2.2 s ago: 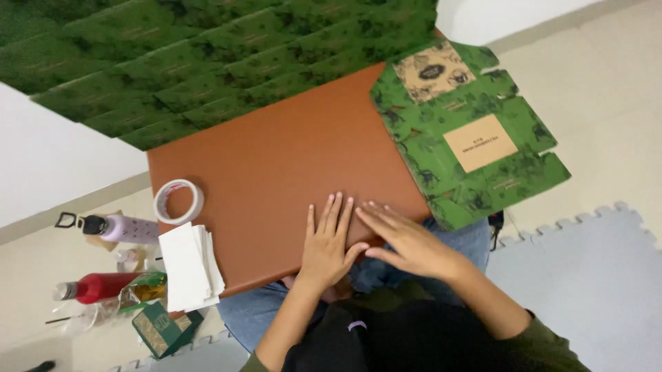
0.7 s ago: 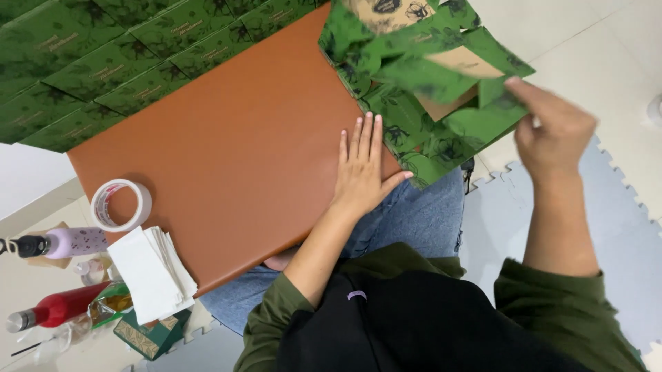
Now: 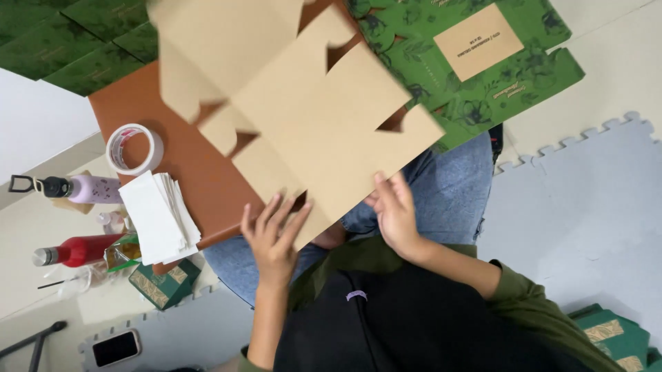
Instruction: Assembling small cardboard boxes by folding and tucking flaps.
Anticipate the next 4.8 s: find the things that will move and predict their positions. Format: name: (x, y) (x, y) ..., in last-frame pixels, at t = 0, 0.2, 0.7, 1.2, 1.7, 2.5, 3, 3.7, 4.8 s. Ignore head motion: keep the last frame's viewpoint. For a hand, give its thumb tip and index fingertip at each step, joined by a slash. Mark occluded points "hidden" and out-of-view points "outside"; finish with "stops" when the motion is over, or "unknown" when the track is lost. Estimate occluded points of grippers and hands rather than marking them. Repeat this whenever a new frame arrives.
green floral cardboard box: (295, 114) (289, 141) (274, 123) (256, 124) (266, 175) (270, 161) (264, 152) (254, 158) (269, 172)
left hand: (295, 219)/(311, 207) (268, 232)/(280, 225) (245, 204)/(237, 195) (252, 205)/(248, 190) (247, 268)/(252, 240) (209, 198)/(209, 200) (211, 183)/(198, 176) (281, 153)/(252, 126) (300, 203)/(274, 155)
right hand: (379, 175)/(374, 161) (354, 223)/(338, 212) (260, 225)/(240, 194) (323, 162)/(328, 113) (400, 202)/(359, 179) (237, 212)/(212, 178) (326, 171)/(315, 127) (305, 174)/(299, 123) (334, 129)/(338, 123)

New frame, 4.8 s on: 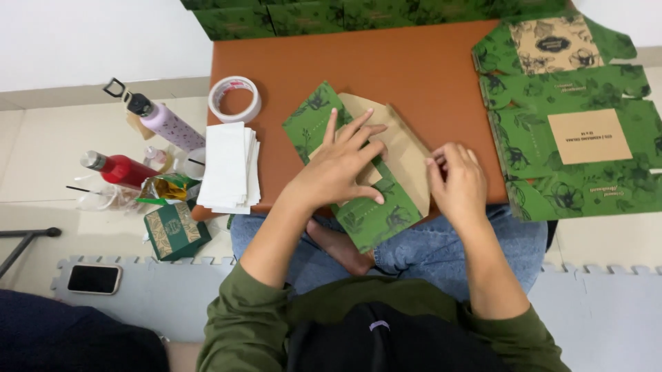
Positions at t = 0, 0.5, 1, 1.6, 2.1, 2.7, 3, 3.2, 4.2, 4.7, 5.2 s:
green floral cardboard box: (367, 170) (350, 170) (351, 167) (354, 160) (385, 106) (374, 108) (383, 110) (385, 110) (381, 117) (377, 116) (374, 119)
left hand: (381, 209)/(379, 159) (324, 197)/(340, 192) (329, 210)/(339, 202) (349, 209)/(359, 200) (382, 181)/(386, 134) (345, 181)/(352, 181) (346, 190)/(349, 190) (363, 209)/(351, 185) (411, 194)/(399, 153) (409, 192)/(397, 152) (406, 191)/(392, 152)
right hand: (427, 164)/(433, 161) (415, 169)/(394, 144) (349, 149)/(361, 120) (420, 168)/(408, 128) (415, 98)/(426, 66) (445, 177)/(429, 176) (442, 188)/(427, 187) (439, 185)/(489, 161) (429, 163)/(419, 151) (415, 131)/(415, 103) (410, 92)/(425, 67)

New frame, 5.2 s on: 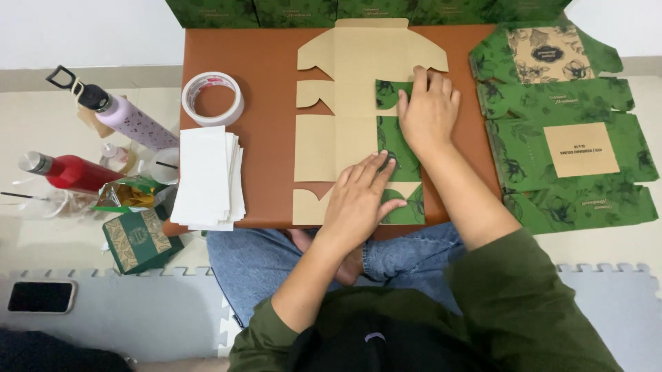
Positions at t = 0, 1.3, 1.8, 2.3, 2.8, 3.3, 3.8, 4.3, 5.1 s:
green floral cardboard box: (367, 124) (374, 128) (380, 131) (370, 127) (372, 127) (382, 124) (383, 122) (374, 121) (372, 119)
left hand: (405, 202)/(389, 161) (401, 214)/(383, 160) (327, 229)/(319, 194) (370, 211)/(355, 189) (359, 218)/(331, 191) (361, 188)/(365, 162) (356, 153)/(336, 107) (347, 120)/(339, 99) (329, 66)/(336, 54)
right hand: (403, 94)/(419, 69) (405, 222)/(408, 180) (434, 221)/(416, 196) (380, 238)/(388, 190) (370, 230)/(391, 182) (366, 216)/(385, 171) stops

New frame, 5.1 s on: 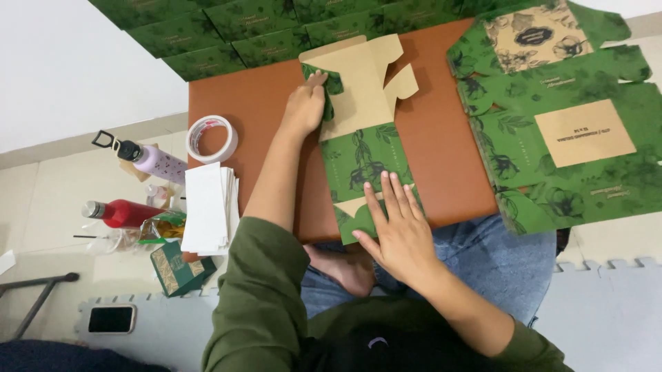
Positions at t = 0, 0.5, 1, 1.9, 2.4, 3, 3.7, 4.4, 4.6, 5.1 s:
green floral cardboard box: (359, 134) (369, 132) (356, 164) (356, 162) (348, 161) (367, 164) (354, 157) (347, 168) (353, 163) (352, 163)
left hand: (317, 89)/(326, 75) (328, 95)/(329, 72) (293, 166)/(283, 146) (373, 205)/(373, 203) (374, 206)/(375, 207) (356, 239)/(355, 236) (356, 252)/(364, 224) (343, 276)/(342, 282) (342, 261)/(344, 257) (333, 239)/(335, 234)
right hand: (352, 231)/(367, 185) (391, 241)/(393, 192) (476, 234)/(483, 196) (423, 234)/(417, 234) (404, 228)/(398, 230) (480, 215)/(479, 193) (459, 234)/(446, 207) (389, 228)/(375, 224) (369, 225)/(367, 223) (362, 221)/(347, 212)

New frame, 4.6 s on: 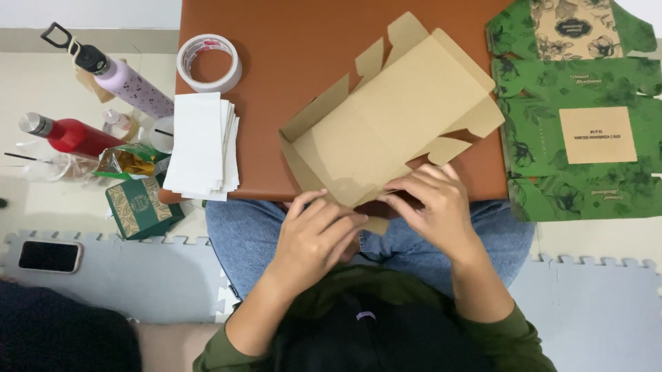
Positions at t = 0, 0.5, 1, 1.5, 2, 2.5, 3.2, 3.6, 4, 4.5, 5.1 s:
left hand: (361, 227)/(363, 224) (352, 203)/(357, 198) (362, 193)/(365, 179) (366, 191)/(367, 178) (366, 197)/(372, 181) (324, 193)/(327, 155) (351, 193)/(372, 176) (356, 178)/(357, 174) (363, 173)/(365, 179) (364, 172)/(358, 180) (331, 155)/(344, 146)
right hand: (385, 193)/(384, 191) (385, 187)/(371, 176) (423, 196)/(417, 163) (416, 172)/(414, 175) (410, 165)/(399, 180) (418, 160)/(407, 161) (416, 200)/(404, 187) (409, 195)/(400, 187) (408, 194)/(398, 190) (409, 196)/(401, 189) (368, 226)/(365, 191)

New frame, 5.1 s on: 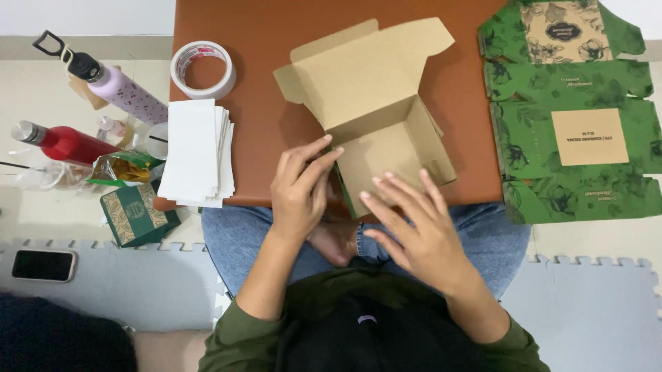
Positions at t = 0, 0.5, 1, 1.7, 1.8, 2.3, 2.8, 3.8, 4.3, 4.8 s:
green floral cardboard box: (374, 126) (388, 115) (391, 102) (391, 102) (391, 102) (391, 102) (391, 102) (402, 106) (396, 136) (401, 137)
white paper sheet: (189, 150) (189, 150) (187, 145) (174, 172) (232, 189) (397, 123) (383, 132) (387, 138) (387, 138) hidden
left hand: (328, 157)/(341, 149) (356, 180)/(355, 176) (173, 191)/(177, 163) (193, 194)/(128, 160) (203, 198)/(203, 193) (363, 117)/(370, 121) (348, 120)/(356, 124) (346, 85)/(325, 6) (327, 129)/(326, 80) (340, 158)/(333, 101)
right hand: (365, 228)/(362, 194) (406, 185)/(401, 168) (245, 202)/(231, 197) (205, 197)/(195, 194) (257, 201)/(249, 194) (427, 130)/(427, 127) (410, 111)/(417, 131) (473, 94)/(513, 33) (468, 126)/(453, 84) (460, 158)/(447, 105)

